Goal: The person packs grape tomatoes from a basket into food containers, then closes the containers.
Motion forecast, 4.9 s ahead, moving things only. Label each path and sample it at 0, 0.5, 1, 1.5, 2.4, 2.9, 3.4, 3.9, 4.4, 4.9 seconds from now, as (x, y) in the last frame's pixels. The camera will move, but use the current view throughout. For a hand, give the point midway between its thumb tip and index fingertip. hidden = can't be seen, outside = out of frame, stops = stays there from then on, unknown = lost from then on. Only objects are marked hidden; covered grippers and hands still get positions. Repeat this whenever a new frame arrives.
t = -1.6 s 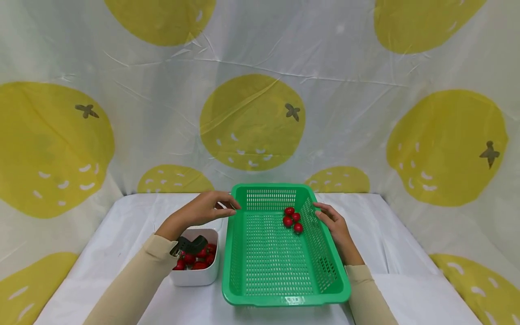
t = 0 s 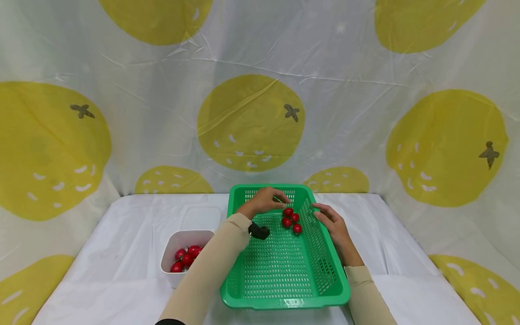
red grape tomato: (287, 223) (287, 223) (287, 223) (286, 225) (285, 229) (288, 222) (288, 212) (279, 206) (255, 200) (222, 214)
left hand: (293, 206) (294, 211) (294, 219) (294, 225) (292, 230) (295, 221) (295, 212) (290, 204) (264, 200) (231, 217)

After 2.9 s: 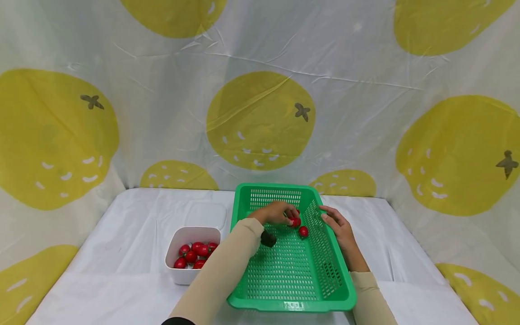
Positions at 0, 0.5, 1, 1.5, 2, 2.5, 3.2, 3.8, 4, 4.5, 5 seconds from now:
red grape tomato: (295, 223) (295, 213) (287, 207) (264, 199) (230, 213) (205, 225) (195, 232) (190, 245) (190, 245) hidden hidden
left hand: (301, 223) (302, 213) (297, 205) (272, 200) (239, 216) (214, 229) (204, 234) (206, 233) (212, 229) (242, 212) (273, 204)

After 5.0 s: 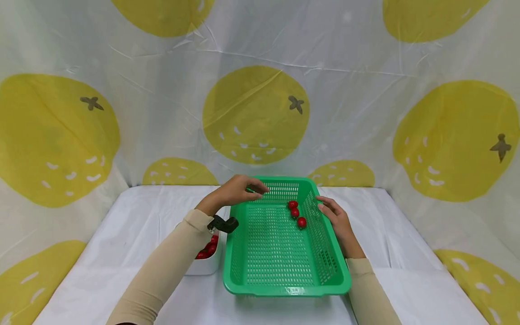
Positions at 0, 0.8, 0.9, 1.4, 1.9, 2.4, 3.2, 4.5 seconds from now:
left hand: (270, 196) (302, 206) (303, 208) (307, 214) (308, 218) (309, 223) (311, 232) (309, 210)

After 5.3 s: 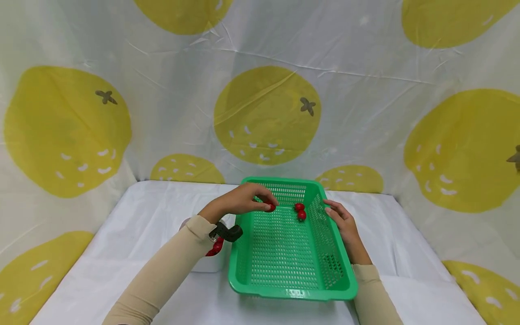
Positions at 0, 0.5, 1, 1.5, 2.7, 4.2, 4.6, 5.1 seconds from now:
red grape tomato: (270, 208) (235, 208) (219, 218) (218, 234) hidden hidden hidden hidden
left hand: (279, 209) (244, 210) (228, 220) (225, 221) (255, 203) (307, 199) (310, 205) (309, 208)

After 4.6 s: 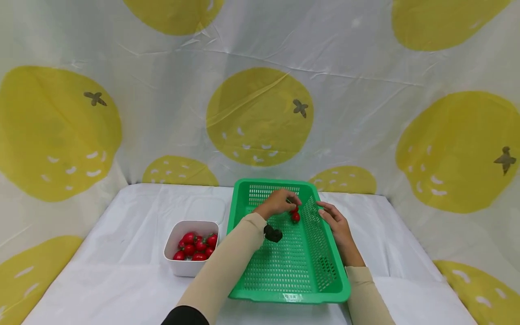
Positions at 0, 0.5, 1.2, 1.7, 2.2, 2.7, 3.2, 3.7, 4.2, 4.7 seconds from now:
left hand: (304, 206) (303, 210) (302, 216) (304, 220) (305, 224) (307, 226) (306, 225) (306, 224) (306, 222) (312, 214)

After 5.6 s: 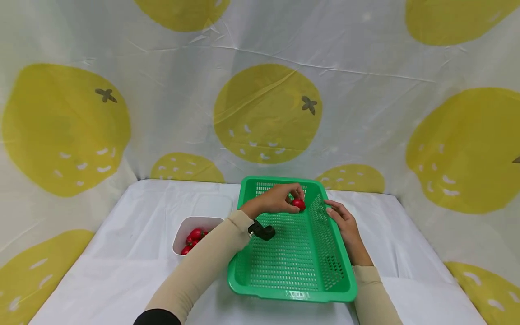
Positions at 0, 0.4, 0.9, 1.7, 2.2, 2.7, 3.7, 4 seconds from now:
red grape tomato: (297, 203) (284, 198) (257, 200) (213, 226) (196, 233) hidden hidden hidden
left hand: (306, 206) (294, 203) (266, 205) (221, 229) (213, 241) (212, 244) (228, 215) (244, 208)

